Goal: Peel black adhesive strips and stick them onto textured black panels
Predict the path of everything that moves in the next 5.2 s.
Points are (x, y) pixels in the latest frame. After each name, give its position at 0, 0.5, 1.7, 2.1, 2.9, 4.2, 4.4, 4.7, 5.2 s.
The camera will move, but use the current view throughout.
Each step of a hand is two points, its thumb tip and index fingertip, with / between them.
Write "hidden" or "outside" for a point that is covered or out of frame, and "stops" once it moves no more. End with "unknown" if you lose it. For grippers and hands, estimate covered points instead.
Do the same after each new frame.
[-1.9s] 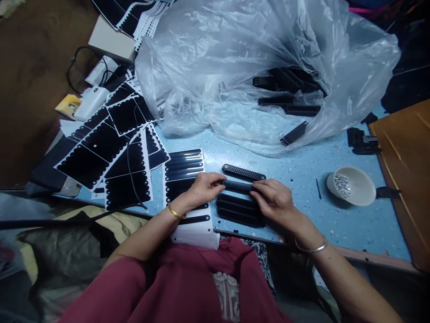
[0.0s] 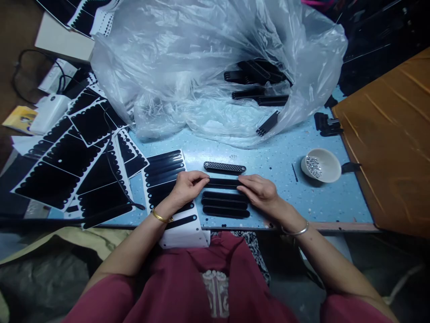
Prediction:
textured black panel: (224, 184) (227, 186) (236, 185) (237, 184) (235, 184) (219, 187) stops
white sheet of black adhesive strips: (169, 192) (169, 192) (169, 192) (169, 192) (169, 192) (169, 192) (169, 192) (174, 205) (167, 213)
black adhesive strip: (224, 181) (227, 184) (237, 183) (238, 183) (236, 182) (219, 184) stops
black adhesive strip: (180, 222) (180, 222) (180, 222) (180, 222) (180, 222) (180, 222) (180, 222) (180, 222) (171, 237)
left hand: (208, 179)/(210, 180) (200, 184)/(203, 177) (230, 186)/(231, 186) (229, 186)/(231, 185) (230, 186)/(231, 185) (185, 183)/(190, 176) (123, 223)/(126, 229) (147, 239)/(153, 242) (139, 245)/(146, 241)
right hand: (241, 188)/(236, 182) (255, 181)/(251, 181) (244, 188)/(242, 184) (243, 187)/(240, 178) (247, 183)/(246, 185) (239, 195)/(227, 187) (239, 194)/(227, 183) (201, 216)/(183, 211) (164, 241)/(158, 239)

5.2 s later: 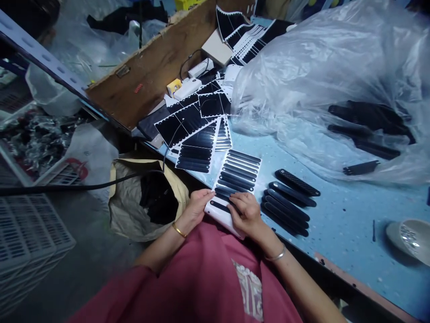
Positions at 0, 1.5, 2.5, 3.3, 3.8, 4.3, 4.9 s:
white sheet of black adhesive strips: (234, 188) (250, 175) stops
black adhesive strip: (222, 207) (304, 198) (302, 179) (290, 176) (289, 175) (290, 176) (295, 177)
left hand: (218, 194)/(216, 196) (309, 191)/(294, 194) (286, 167)/(285, 161) (282, 173)/(284, 169) (282, 174)/(284, 169) (287, 171)/(285, 169) (293, 169)/(286, 169)
right hand: (230, 204)/(226, 200) (312, 208)/(309, 202) (323, 190)/(316, 186) (306, 184)/(300, 183) (304, 183)/(299, 184) (304, 183)/(299, 184) (305, 182)/(302, 180)

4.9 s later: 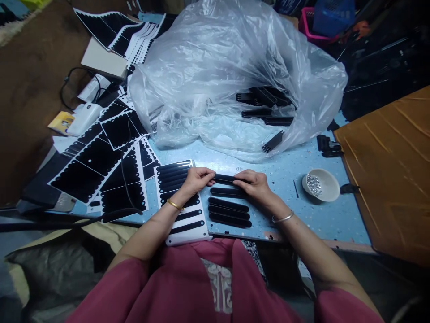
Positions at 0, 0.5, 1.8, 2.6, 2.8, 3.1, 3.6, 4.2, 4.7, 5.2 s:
textured black panel: (226, 180) (231, 180) (238, 195) (231, 194) (231, 193) (233, 192) (233, 176) (234, 171) (234, 171) (228, 173)
textured black panel: (228, 192) (228, 192) (237, 201) (229, 201) (230, 201) (232, 199) (231, 188) (231, 182) (231, 182) (226, 182)
textured black panel: (228, 204) (228, 204) (237, 209) (229, 208) (230, 208) (231, 207) (230, 197) (230, 188) (230, 188) (226, 190)
textured black panel: (228, 212) (228, 212) (235, 217) (229, 218) (230, 216) (232, 214) (229, 205) (227, 197) stops
textured black panel: (230, 221) (230, 221) (230, 221) (228, 222) (229, 222) (230, 222) (228, 213) (228, 217) (225, 206) (226, 204)
black adhesive strip: (228, 191) (228, 191) (237, 198) (228, 197) (228, 198) (230, 197) hidden hidden hidden hidden
black adhesive strip: (226, 178) (231, 179) (238, 194) (231, 193) (231, 192) (233, 191) hidden hidden hidden hidden
left hand: (218, 175)/(216, 175) (217, 175)/(216, 175) (231, 207)/(238, 197) (213, 224)/(219, 187) (213, 219)/(220, 188) (212, 219)/(218, 185) (223, 183)/(210, 199) (215, 224)/(203, 210) (209, 203)/(205, 203) (217, 203)/(214, 174)
right hand: (234, 181)/(233, 179) (255, 172)/(250, 169) (245, 195)/(238, 187) (242, 233)/(248, 196) (243, 230)/(246, 200) (249, 227)/(248, 197) (248, 179)/(248, 204) (252, 214)/(254, 208) (245, 210)/(247, 217) (232, 176)/(229, 173)

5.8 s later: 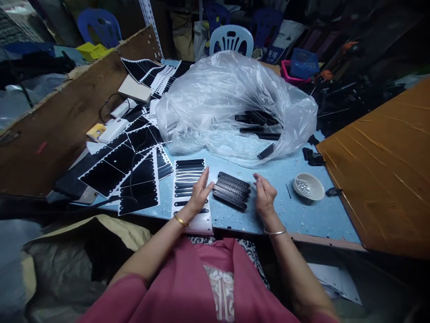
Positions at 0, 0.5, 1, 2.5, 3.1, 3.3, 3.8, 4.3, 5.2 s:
white sheet of black adhesive strips: (190, 193) (190, 193) (190, 193) (192, 208) (189, 207) (188, 206) (189, 198) stops
black adhesive strip: (189, 213) (189, 213) (189, 213) (195, 219) (200, 207) (228, 200) (226, 214) (238, 207) (226, 207)
left hand: (215, 182)/(211, 167) (220, 175)/(224, 174) (220, 174)/(223, 170) (182, 228)/(183, 224) (178, 230)/(181, 223) (175, 229)/(173, 226) (221, 213)/(217, 219) (217, 208)/(213, 201) (217, 208)/(218, 200)
right hand: (256, 180)/(251, 174) (253, 177)/(244, 175) (262, 172)/(252, 172) (187, 225)/(186, 221) (195, 206)/(194, 208) (220, 202)/(220, 197) (227, 223)/(225, 213) (247, 215)/(241, 209) (236, 211)/(231, 205)

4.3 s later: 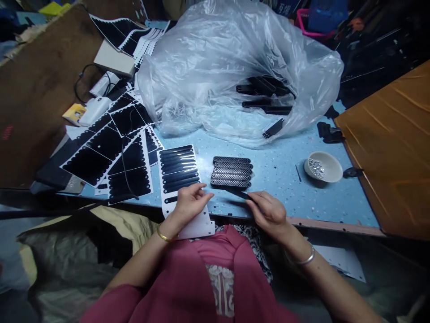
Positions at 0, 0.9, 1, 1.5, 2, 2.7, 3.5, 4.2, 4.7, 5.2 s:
textured black panel: (230, 183) (226, 195) (225, 195) (223, 194) (223, 193) (223, 193) (225, 192) (231, 193) (232, 193) (239, 192)
black adhesive strip: (239, 193) (225, 192) (224, 192) (223, 191) (223, 191) (222, 191) (225, 190) (231, 191) (232, 191) (239, 191)
left hand: (214, 194)/(210, 187) (215, 194)/(216, 186) (214, 194)/(216, 186) (214, 194)/(216, 186) (214, 194)/(216, 186) (215, 192)/(216, 186) (216, 186)/(216, 186) (216, 186)/(216, 185) (219, 195)/(219, 186) (238, 195)/(236, 192)
right hand: (249, 201)/(242, 195) (237, 197)/(230, 191) (236, 197)/(229, 191) (234, 196)/(228, 191) (234, 196)/(228, 190) (234, 194)/(230, 192) (234, 194)/(231, 191) (254, 193)/(251, 188) (250, 200)/(250, 188) (248, 196)/(247, 190)

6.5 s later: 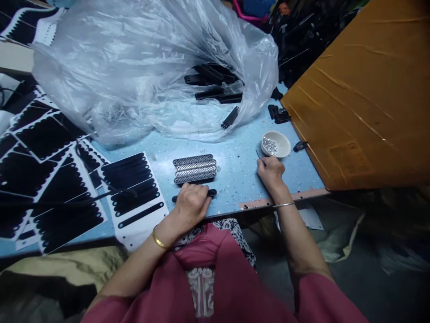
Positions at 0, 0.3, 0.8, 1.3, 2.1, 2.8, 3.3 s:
thin metal pick: (259, 156) (255, 168) (224, 193) (219, 191) (215, 194) stops
right hand: (260, 162)/(260, 164) (256, 174)/(256, 178) (230, 194)/(227, 199) (226, 191)/(218, 194) (221, 196)/(215, 199) stops

